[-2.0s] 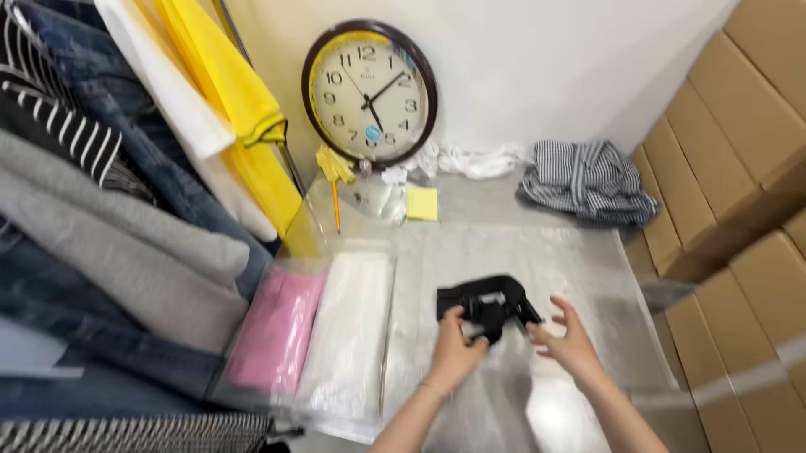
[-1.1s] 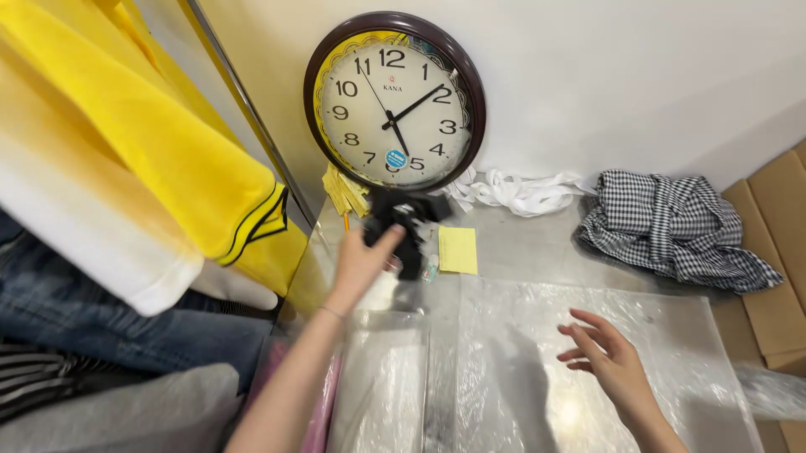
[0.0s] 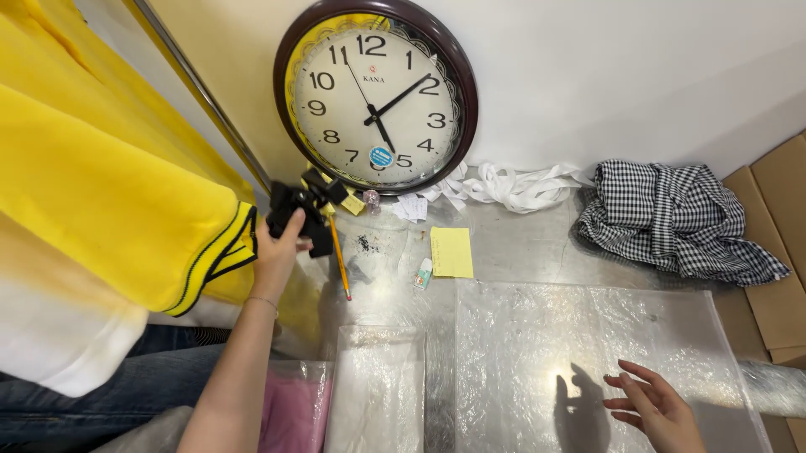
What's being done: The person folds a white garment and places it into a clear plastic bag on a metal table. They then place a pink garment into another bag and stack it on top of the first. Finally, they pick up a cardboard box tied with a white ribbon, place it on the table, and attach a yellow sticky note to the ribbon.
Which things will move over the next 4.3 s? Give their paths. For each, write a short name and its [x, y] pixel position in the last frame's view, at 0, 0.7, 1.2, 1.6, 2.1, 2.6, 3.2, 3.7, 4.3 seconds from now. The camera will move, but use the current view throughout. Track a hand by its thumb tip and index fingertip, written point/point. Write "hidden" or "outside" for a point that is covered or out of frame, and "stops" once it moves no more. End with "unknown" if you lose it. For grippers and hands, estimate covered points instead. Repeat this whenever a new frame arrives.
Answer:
black strap mount: [306, 211] [330, 262] [340, 268] stops
folded white garment: [379, 396] [379, 396] [379, 396] [379, 396] [379, 396] [379, 396] [387, 419] [410, 441] outside
clear plastic zip bag: [379, 390] [379, 390] [379, 390] [379, 390] [379, 390] [379, 390] [385, 412] [411, 428] outside
left hand: [301, 213]/[289, 210] [339, 272]/[333, 273] [524, 433]/[514, 392] [530, 436]/[519, 393] [516, 437]/[521, 412] outside outside outside outside
right hand: [625, 379]/[618, 364] [624, 400]/[619, 381] outside/[692, 440] outside outside outside outside outside outside

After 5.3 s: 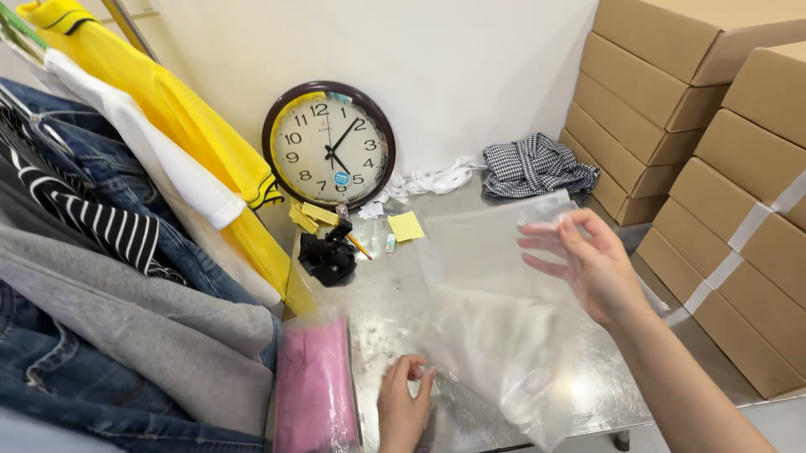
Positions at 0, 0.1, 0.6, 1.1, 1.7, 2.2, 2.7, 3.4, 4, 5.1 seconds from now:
folded white garment: [504, 352] [491, 349] [493, 335] [400, 340] [402, 330] [415, 315] [415, 315] [415, 315] [394, 339] [528, 345]
clear plastic zip bag: [497, 315] [494, 312] [511, 257] [488, 324] [474, 338] [458, 333] [463, 330] [464, 325] [485, 327] [440, 338]
left hand: [435, 372]/[427, 369] [431, 361]/[439, 364] [478, 354]/[503, 361] [390, 361]/[379, 355] [399, 367]/[383, 338] [559, 325]/[552, 338] [565, 330]/[550, 337] [576, 310]/[571, 317] [373, 374]/[357, 370] [321, 309]/[327, 306]
right hand: [563, 222]/[562, 235] [545, 210]/[544, 223] [611, 149]/[603, 162] [622, 355]/[624, 360] [619, 382]/[613, 382] [581, 389]/[579, 385] [541, 293]/[542, 300] [533, 302]/[538, 297] [430, 346]/[426, 342] [567, 374]/[576, 340]

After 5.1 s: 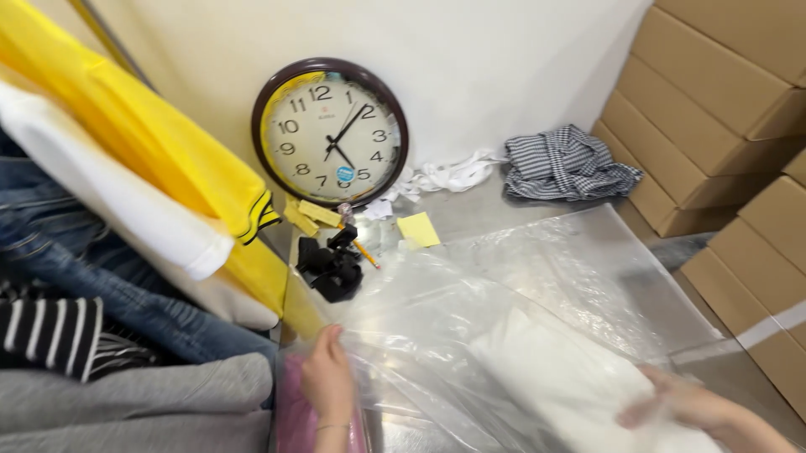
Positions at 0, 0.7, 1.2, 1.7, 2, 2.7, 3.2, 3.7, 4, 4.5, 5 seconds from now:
folded white garment: [579, 384] [633, 225] [562, 150] [558, 159] stops
clear plastic zip bag: [466, 359] [459, 331] [474, 345] [490, 359] [497, 382] [530, 396] [501, 381] [520, 373] [531, 377] [523, 370] [523, 370]
left hand: [335, 334]/[341, 329] [347, 355]/[333, 353] unknown
right hand: [626, 420]/[627, 371] [638, 237]/[636, 227] [552, 174]/[546, 184] [621, 333]/[609, 329] [621, 383]/[622, 392] [620, 337]/[617, 326] [368, 351]/[378, 346] [439, 361]/[425, 342] [541, 274]/[558, 250] [552, 262]/[553, 245] [565, 285]/[562, 261]

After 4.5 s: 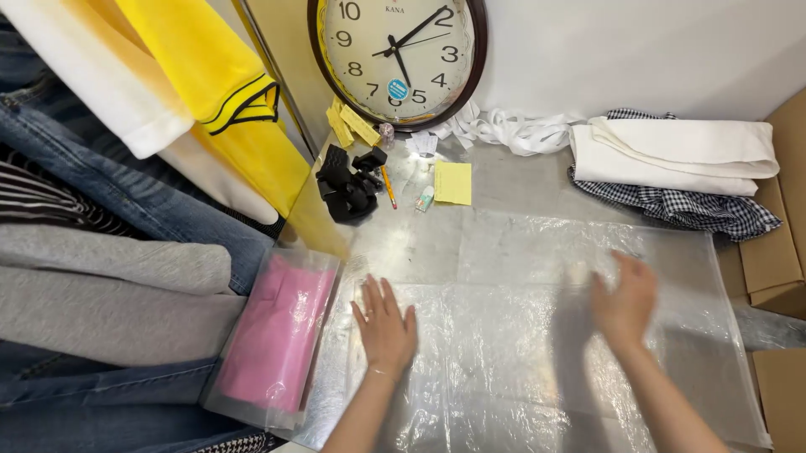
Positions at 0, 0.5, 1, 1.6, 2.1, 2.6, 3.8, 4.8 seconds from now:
clear plastic zip bag: [491, 371] [491, 371] [493, 399] [491, 394] [496, 407] [560, 404] [563, 442] [554, 436]
left hand: [418, 306]/[390, 278] [390, 321]/[373, 289] outside/[432, 426] outside/[329, 434] outside outside [482, 358]/[459, 371] [446, 381]/[428, 386]
right hand: [588, 277]/[600, 258] [589, 308]/[603, 280] outside/[507, 419] outside outside outside outside outside

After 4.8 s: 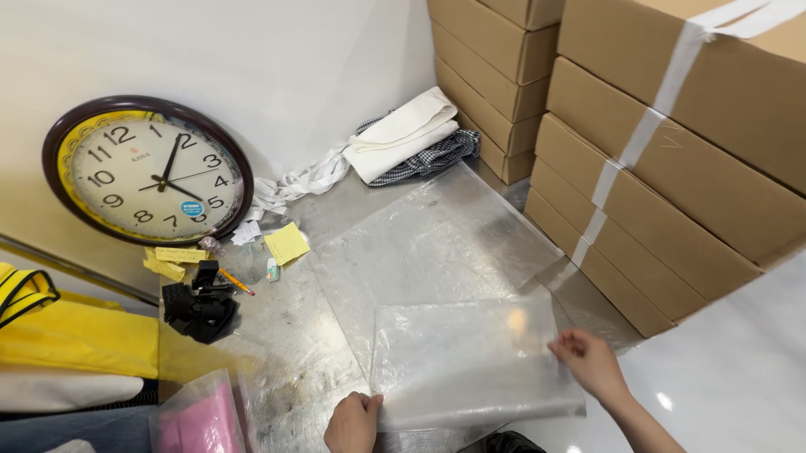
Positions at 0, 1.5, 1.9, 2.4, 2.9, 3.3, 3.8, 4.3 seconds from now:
clear plastic zip bag: [472, 362] [401, 334] [393, 334] [407, 341] [348, 387] [346, 406] [311, 390] [311, 390]
large clear plastic bag: [435, 258] [435, 258] [435, 258] [437, 263] [441, 267] [452, 262] [422, 277] [434, 278]
left hand: [376, 393]/[368, 410] [423, 357]/[393, 330] [356, 391]/[320, 375] [355, 406]/[335, 421] [282, 449]/outside [324, 416]/[281, 407] [384, 320]/[383, 311] [395, 337]/[393, 333]
right hand: [550, 344]/[555, 349] [422, 348]/[409, 324] [463, 324]/[461, 291] [506, 250]/[530, 227] [509, 246]/[525, 246] [513, 235]/[508, 226] [441, 275]/[443, 262] [482, 265]/[485, 268]

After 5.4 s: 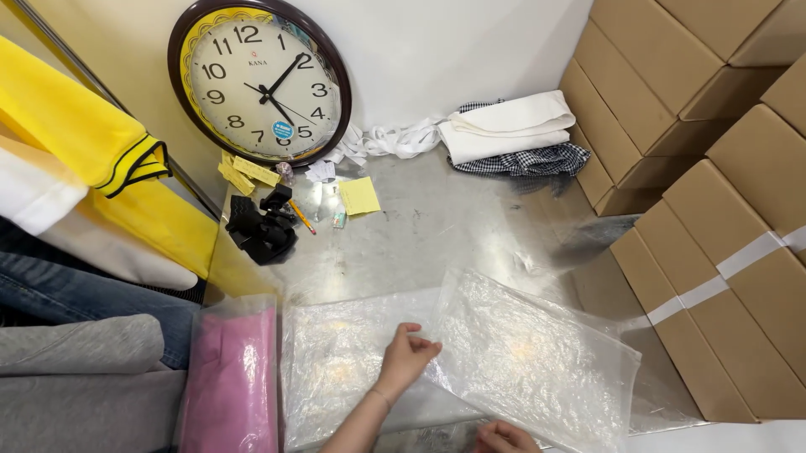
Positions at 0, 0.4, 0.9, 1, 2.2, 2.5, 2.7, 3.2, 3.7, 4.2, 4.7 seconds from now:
large clear plastic bag: [531, 359] [529, 361] [530, 357] [528, 356] [509, 357] [509, 356] [513, 359] [495, 360] [518, 365] [516, 369] [434, 353]
left hand: [440, 342]/[424, 330] [454, 316]/[444, 310] [481, 275]/[485, 275] [477, 281]/[487, 277] [430, 286]/[423, 298] [436, 307]/[411, 307] [426, 368]/[406, 349] [487, 389]/[480, 350] [491, 387]/[476, 343] [434, 362]/[410, 339] [336, 355]/[331, 358]
right hand: [481, 431]/[479, 436] [630, 376]/[648, 377] [609, 350]/[611, 337] [610, 346]/[611, 340] [592, 329]/[595, 333] [589, 323]/[596, 333] [586, 318]/[596, 333] [568, 322]/[580, 306] [545, 392]/[558, 362] [594, 369]/[601, 383] [518, 345]/[523, 356]

